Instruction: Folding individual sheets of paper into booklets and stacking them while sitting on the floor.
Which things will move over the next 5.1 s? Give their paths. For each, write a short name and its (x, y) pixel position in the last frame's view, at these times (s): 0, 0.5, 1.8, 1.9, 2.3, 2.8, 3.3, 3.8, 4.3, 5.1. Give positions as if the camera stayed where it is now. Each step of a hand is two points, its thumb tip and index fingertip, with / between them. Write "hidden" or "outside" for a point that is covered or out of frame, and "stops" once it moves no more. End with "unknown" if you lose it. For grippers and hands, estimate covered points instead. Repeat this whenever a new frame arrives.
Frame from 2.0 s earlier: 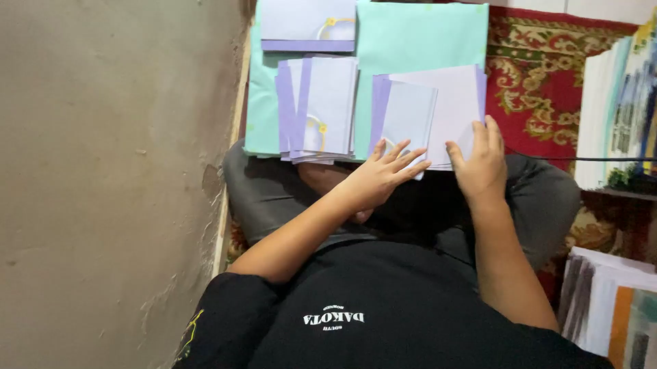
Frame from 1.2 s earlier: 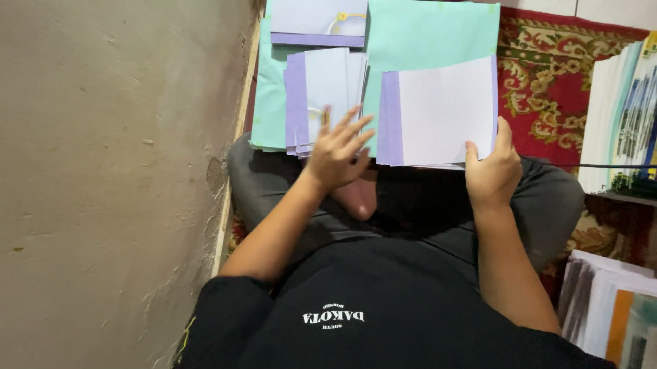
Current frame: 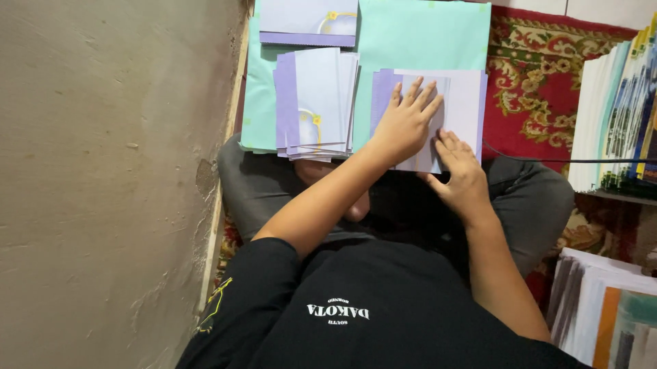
lavender printed sheet with purple border: (420, 123) (415, 118) (419, 121) (419, 123) (418, 118) (359, 100) (298, 107) stops
lavender printed sheet with purple border: hidden hidden hidden hidden hidden (433, 117) (433, 117) (435, 113) (435, 115) (409, 119)
left hand: (425, 125)/(442, 97) (428, 115)/(437, 80) (432, 122)/(437, 90) (430, 124)/(435, 91) (417, 181)/(426, 130) (344, 142)/(365, 122) (394, 155)/(401, 128) (420, 140)/(430, 114) (425, 143)/(441, 120) (415, 136)/(432, 106)
right hand: (420, 175)/(434, 140) (434, 130)/(441, 98) (437, 135)/(446, 102) (437, 154)/(447, 121) (437, 117)/(445, 83) (461, 133)/(487, 105) (446, 147)/(490, 126) (476, 136)/(487, 123) (490, 136)/(488, 125) (428, 149)/(424, 127)

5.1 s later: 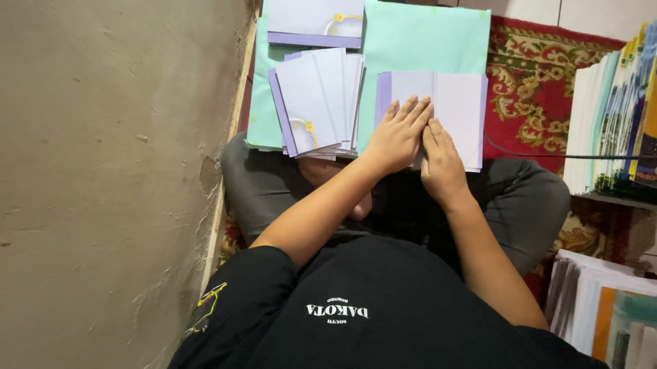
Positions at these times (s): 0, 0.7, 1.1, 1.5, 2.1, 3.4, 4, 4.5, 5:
left hand: (416, 135)/(432, 107) (422, 106)/(427, 75) (422, 104)/(424, 73) (420, 103)/(423, 72) (424, 105)/(426, 75) (427, 92)/(431, 65) (422, 93)/(425, 63) (421, 92)/(425, 62) (424, 95)/(431, 66)
right hand: (429, 148)/(425, 127) (438, 132)/(427, 99) (438, 134)/(428, 101) (437, 130)/(434, 97) (441, 127)/(437, 91) (428, 119)/(436, 85) (427, 114)/(428, 83) (423, 157)/(428, 124) (424, 141)/(432, 107)

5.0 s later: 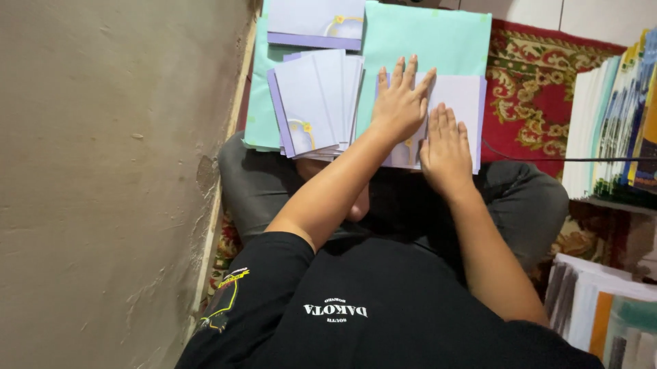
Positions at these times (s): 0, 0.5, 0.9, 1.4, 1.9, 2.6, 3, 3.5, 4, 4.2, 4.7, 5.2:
lavender printed sheet with purple border: (402, 120) (404, 121) (401, 121) (407, 120) (410, 115) (409, 115) (375, 92) (323, 105) stops
lavender printed sheet with purple border: hidden hidden hidden hidden hidden hidden (428, 116) (428, 116) (434, 115) (432, 115) (425, 116) (443, 114)
left hand: (426, 97)/(433, 68) (421, 95)/(422, 64) (429, 97)/(431, 67) (425, 159)/(428, 125) (418, 176)/(431, 143) (416, 170)/(428, 157) (377, 149)/(392, 134) (404, 163)/(416, 139) (435, 143)/(448, 118) (430, 140)/(443, 117) (433, 138)/(444, 117) (426, 140)/(439, 117)
right hand: (425, 143)/(433, 109) (426, 103)/(434, 74) (425, 164)/(436, 133) (429, 114)/(434, 84) (441, 99)/(442, 80) (457, 87)/(445, 77) (437, 98)/(438, 87) (464, 126)/(478, 103) (466, 137)/(488, 119) (474, 130)/(479, 119) (467, 128)/(476, 115) (480, 123)/(487, 104)

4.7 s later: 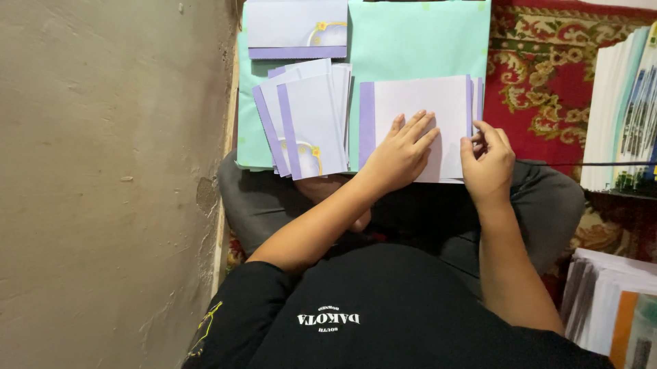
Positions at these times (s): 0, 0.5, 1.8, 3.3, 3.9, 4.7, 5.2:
lavender printed sheet with purple border: (419, 128) (438, 126) (409, 127) stops
left hand: (429, 151)/(439, 130) (422, 153)/(433, 130) (423, 108)/(419, 75) (428, 111)/(431, 75) (425, 111)/(431, 77) (432, 122)/(433, 92) (427, 129)/(422, 94)
right hand: (465, 138)/(475, 123) (478, 134)/(485, 112) (441, 155)/(438, 121) (439, 152)/(440, 118) (439, 146)/(437, 112) (438, 150)/(437, 118) (437, 152)/(437, 122)

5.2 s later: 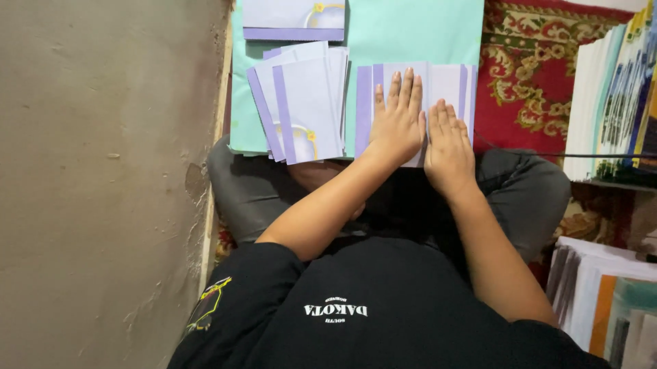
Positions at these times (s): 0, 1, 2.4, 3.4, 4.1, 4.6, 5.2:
lavender printed sheet with purple border: (401, 115) (407, 115) (302, 110) stops
lavender printed sheet with purple border: hidden hidden (412, 117) (426, 110) (404, 108) (395, 113) (393, 115)
left hand: (422, 115)/(418, 80) (407, 116)/(410, 83) (327, 176)/(332, 142) (416, 136)/(423, 128) (395, 117)/(397, 98) (412, 124)/(419, 97) (411, 101)/(413, 64)
right hand: (432, 139)/(433, 109) (423, 159)/(439, 128) (423, 154)/(458, 133) (447, 142)/(459, 113) (416, 135)/(416, 115) (417, 147)/(416, 115) (422, 125)/(417, 90)

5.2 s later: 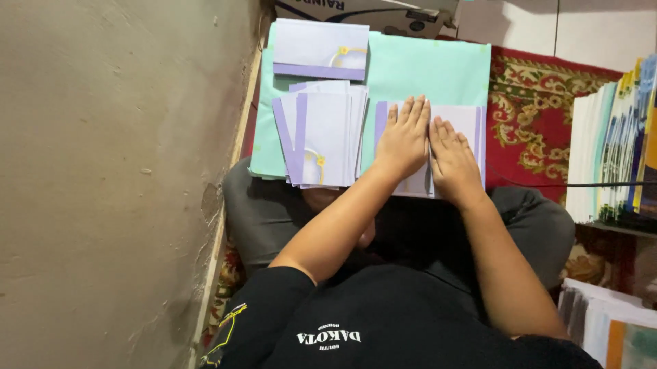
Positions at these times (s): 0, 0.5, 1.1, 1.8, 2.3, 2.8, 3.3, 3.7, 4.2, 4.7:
lavender printed sheet with purple border: (407, 148) (405, 147) (405, 147) (407, 147) (403, 147) (404, 145) (410, 145) (408, 149) (326, 133) (328, 141)
left hand: (425, 136)/(428, 103) (421, 134)/(420, 100) (423, 131)/(419, 99) (429, 134)/(431, 101) (424, 128)/(421, 98) (426, 128)/(422, 97) (426, 172)/(436, 143) (398, 194)/(427, 179) (350, 191)/(362, 167) (420, 181)/(406, 148)
right hand: (434, 159)/(430, 126) (434, 175)/(429, 143) (434, 179)/(429, 142) (434, 186)/(429, 152) (430, 152)/(430, 125) (428, 130)/(430, 102) (444, 160)/(436, 144) (447, 160)/(440, 152) (443, 160)/(443, 152) (460, 165)/(481, 142)

